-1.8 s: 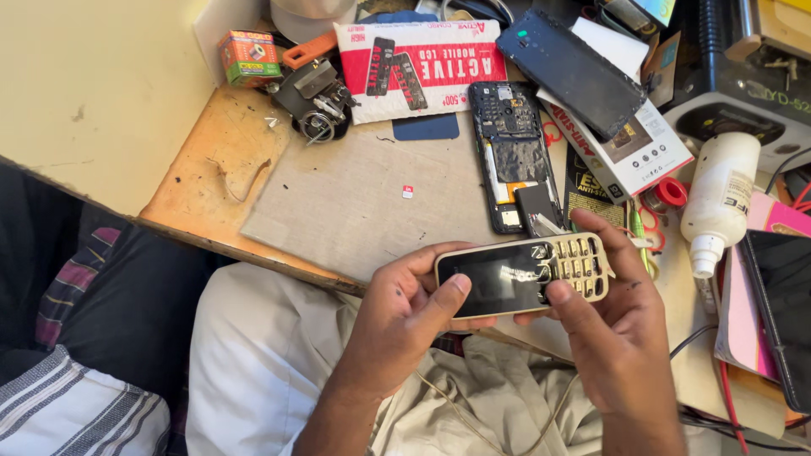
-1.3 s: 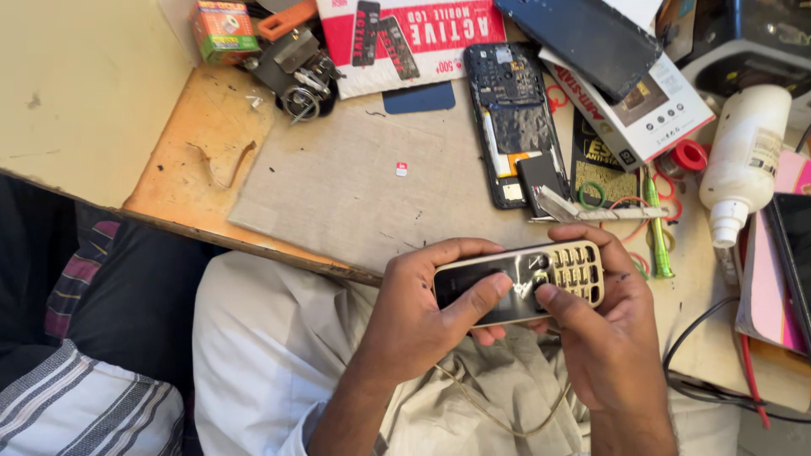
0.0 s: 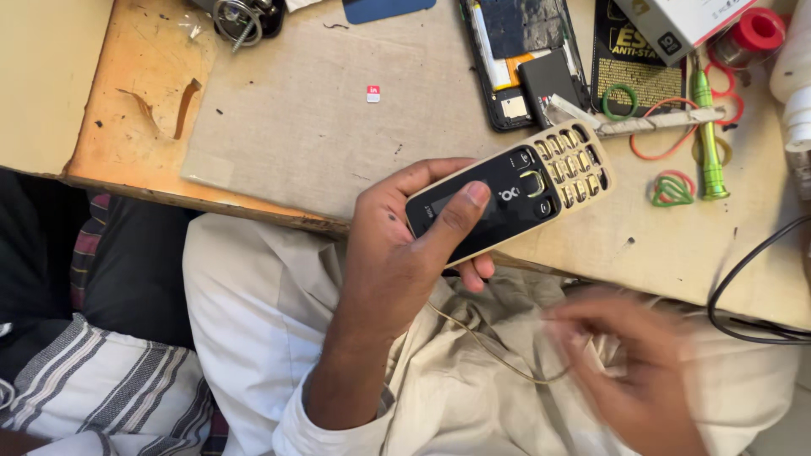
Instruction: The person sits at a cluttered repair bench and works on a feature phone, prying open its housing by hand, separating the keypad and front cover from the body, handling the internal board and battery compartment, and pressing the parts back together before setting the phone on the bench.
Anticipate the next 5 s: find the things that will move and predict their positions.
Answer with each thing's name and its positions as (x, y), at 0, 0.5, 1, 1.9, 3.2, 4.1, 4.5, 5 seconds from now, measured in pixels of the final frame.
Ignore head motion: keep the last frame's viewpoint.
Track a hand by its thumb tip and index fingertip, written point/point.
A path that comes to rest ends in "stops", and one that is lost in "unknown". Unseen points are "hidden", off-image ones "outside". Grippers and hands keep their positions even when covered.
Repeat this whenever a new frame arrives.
black feature phone body: (507, 196) (496, 184) (489, 185) (506, 183) (518, 238) (520, 258) (520, 258) (510, 246)
gold and black phone front cover: (507, 195) (494, 184) (489, 185) (506, 183) (515, 236) (517, 256) (517, 257) (510, 246)
gold phone keypad: (560, 171) (544, 158) (538, 163) (557, 155) (574, 231) (577, 258) (576, 257) (566, 241)
left hand: (479, 187)/(487, 172) (468, 177)/(468, 162) (467, 179)/(467, 163) (481, 181)/(489, 159) (479, 217)/(496, 209) (484, 231)/(501, 218) (483, 232)/(499, 216) (485, 227)/(495, 210)
right hand: (546, 327)/(545, 302) (452, 263)/(448, 247) (436, 274)/(433, 258) (593, 198)/(605, 134) (561, 267)/(566, 187) (561, 315)/(544, 214) (563, 313)/(536, 220) (559, 298)/(553, 173)

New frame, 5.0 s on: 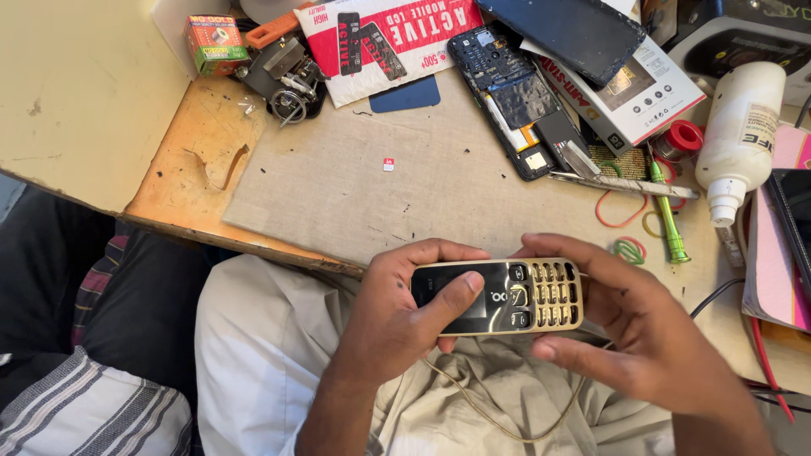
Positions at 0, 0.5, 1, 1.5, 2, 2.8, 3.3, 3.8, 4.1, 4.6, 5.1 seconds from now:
black feature phone body: (498, 298) (536, 269) (565, 222) (590, 192) (592, 172) (531, 223) (453, 229) (435, 184) (419, 210) (438, 215) (485, 217)
gold and black phone front cover: (498, 298) (534, 272) (565, 218) (590, 192) (593, 175) (531, 223) (453, 229) (435, 181) (417, 208) (437, 215) (484, 218)
gold phone keypad: (545, 295) (584, 244) (604, 188) (635, 147) (643, 127) (565, 190) (485, 245) (470, 206) (453, 228) (479, 221) (530, 205)
left hand: (476, 280)/(485, 267) (503, 273)/(522, 264) (518, 249)/(520, 226) (576, 262)/(545, 180) (541, 235)/(541, 188) (492, 250)/(511, 224) (430, 146)/(426, 170) (412, 95)/(415, 139) (385, 142)/(408, 168) (392, 185)/(421, 180) (465, 230)/(460, 200)
right hand: (541, 346)/(533, 238) (567, 275)/(573, 198) (582, 229)/(580, 147) (608, 181)/(632, 135) (608, 176)/(662, 71) (553, 226)/(526, 216) (538, 208)/(485, 185) (459, 248)/(480, 170) (438, 268)/(460, 198) (475, 260)/(474, 188) (551, 201)/(534, 159)

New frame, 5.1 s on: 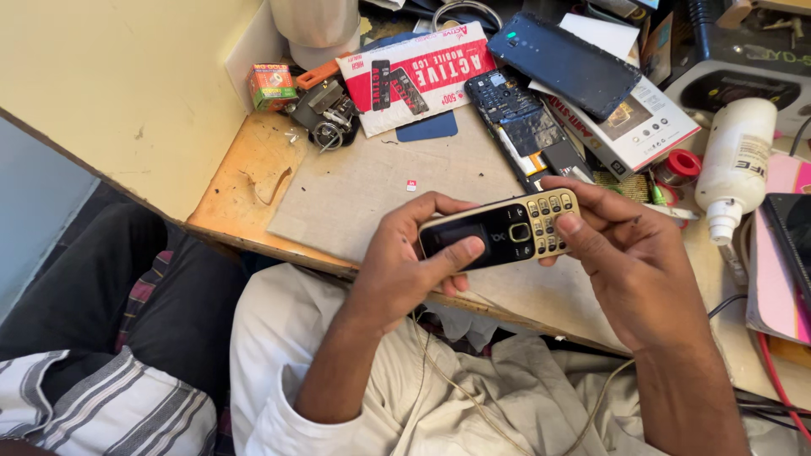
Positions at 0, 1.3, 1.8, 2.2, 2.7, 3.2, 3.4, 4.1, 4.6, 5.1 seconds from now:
black feature phone body: (499, 234) (530, 213) (529, 208) (529, 211) (528, 214) (529, 208) (497, 234) outside outside outside
gold and black phone front cover: (498, 236) (528, 216) (526, 211) (527, 213) (525, 218) (529, 209) (497, 234) outside outside outside
gold phone keypad: (541, 224) (555, 185) (558, 180) (558, 184) (557, 186) (574, 188) (535, 240) outside outside outside
left hand: (480, 245)/(477, 219) (502, 192)/(537, 204) (504, 212)/(530, 198) (516, 218)/(515, 246) (524, 234)/(516, 249) (498, 216)/(498, 209) (425, 218)/(472, 168) (472, 379)/outside outside outside
right hand: (560, 220)/(544, 183) (603, 180)/(588, 162) (546, 223)/(576, 146) (544, 231)/(581, 146) (553, 229)/(584, 141) (582, 220)/(584, 183) (536, 269)/(532, 234) outside outside outside

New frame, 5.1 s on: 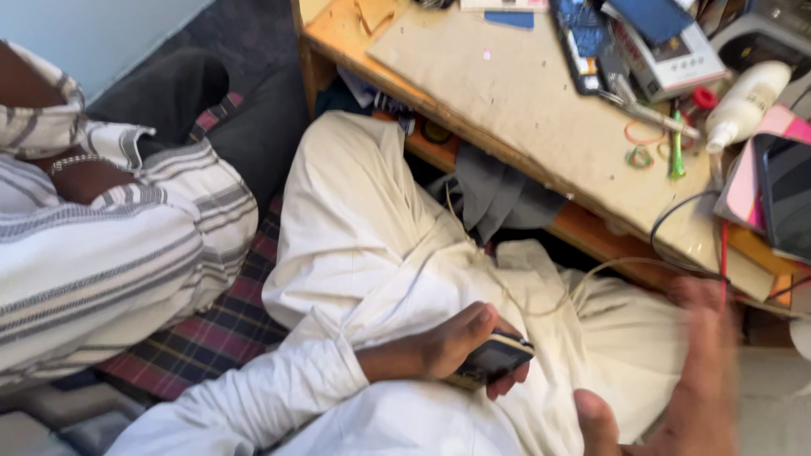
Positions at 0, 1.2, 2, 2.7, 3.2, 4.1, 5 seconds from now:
black feature phone body: (492, 360) (584, 88) (499, 375) (479, 392) (472, 396) (540, 218) (544, 135)
gold and black phone front cover: (492, 360) (583, 88) (501, 372) (483, 393) (477, 396) (544, 215) (616, 109)
gold phone keypad: (466, 379) (559, 112) (467, 404) hidden hidden (571, 237) (572, 144)
left hand: (485, 302)/(511, 379) (611, 15)/(614, 103) (510, 390)/(506, 408) (481, 414)/(501, 378) (476, 405)/(486, 382) (508, 180)/(525, 188) (525, 154)/(501, 99)
right hand: (542, 338)/(627, 265) (635, 121)/(672, 70) (537, 385)/(530, 365) (492, 430)/(501, 394) (486, 430)/(496, 401) (539, 260)/(573, 203) (607, 149)/(644, 108)

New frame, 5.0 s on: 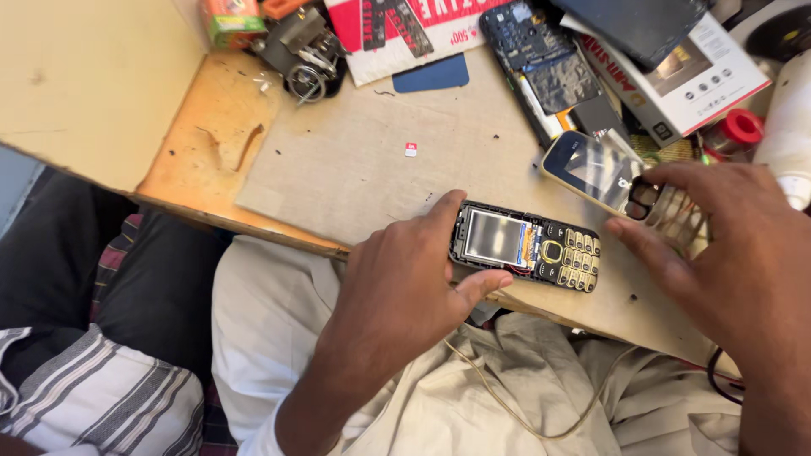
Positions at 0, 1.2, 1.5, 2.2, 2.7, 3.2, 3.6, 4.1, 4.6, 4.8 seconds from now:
gold phone keypad: (569, 256) (564, 244) (562, 226) (558, 217) (551, 214) (554, 215) (549, 215) (557, 203) (554, 210) (542, 208)
left hand: (506, 283)/(454, 195) (500, 256)/(534, 207) (517, 275)/(532, 216) (505, 286)/(515, 224) (505, 279)/(511, 221) (500, 290)/(503, 234) (500, 287)/(499, 224) (501, 277)/(505, 186) (493, 267)/(505, 191) (489, 266)/(500, 204)
right hand: (617, 229)/(660, 170) (559, 303)/(570, 255) (559, 303)/(556, 266) (545, 308)/(548, 283) (558, 307)/(549, 279) (552, 300)/(540, 275) (562, 299)/(571, 253) (543, 292)/(535, 248) (530, 299)/(534, 249) (549, 290)/(559, 228)

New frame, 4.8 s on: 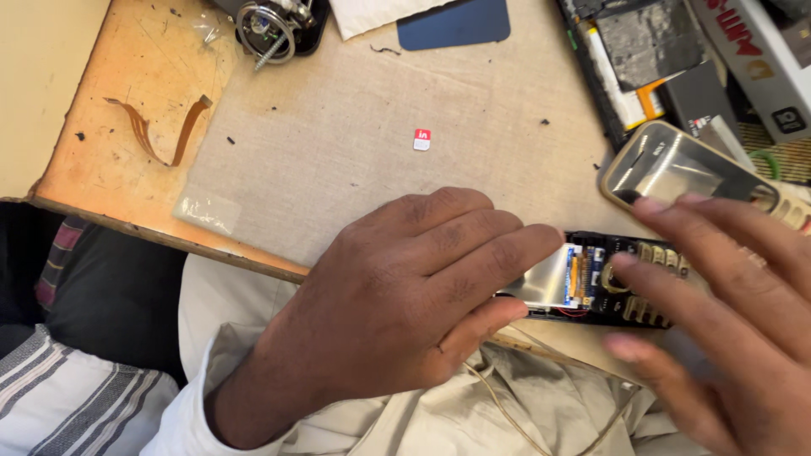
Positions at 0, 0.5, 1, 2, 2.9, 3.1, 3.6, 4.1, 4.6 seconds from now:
black feature phone body: (577, 277) (585, 276) (583, 276) (584, 278) (583, 282) (526, 276) (569, 282) (561, 282) (557, 283)
gold and black phone front cover: (703, 180) (703, 180) (736, 182) (734, 198) (781, 192) (633, 271) (582, 281) (572, 279) (667, 263)
gold phone keypad: (644, 281) (665, 282) (665, 289) (714, 310) (752, 96) stops
left hand: (525, 315)/(551, 235) (517, 312)/(511, 272) (520, 317)/(549, 200) (518, 319)/(550, 209) (521, 318)/(552, 206) (524, 342)/(539, 198) (517, 349)/(531, 227) (503, 338)/(525, 207) (517, 341)/(507, 239)
right hand: (597, 334)/(618, 253) (631, 315)/(657, 230) (737, 238)/(788, 134) (698, 331)/(732, 300) (743, 253)/outside (661, 337)/(692, 223) (609, 341)/(610, 251) (592, 340)/(592, 261) (663, 318)/(692, 250)

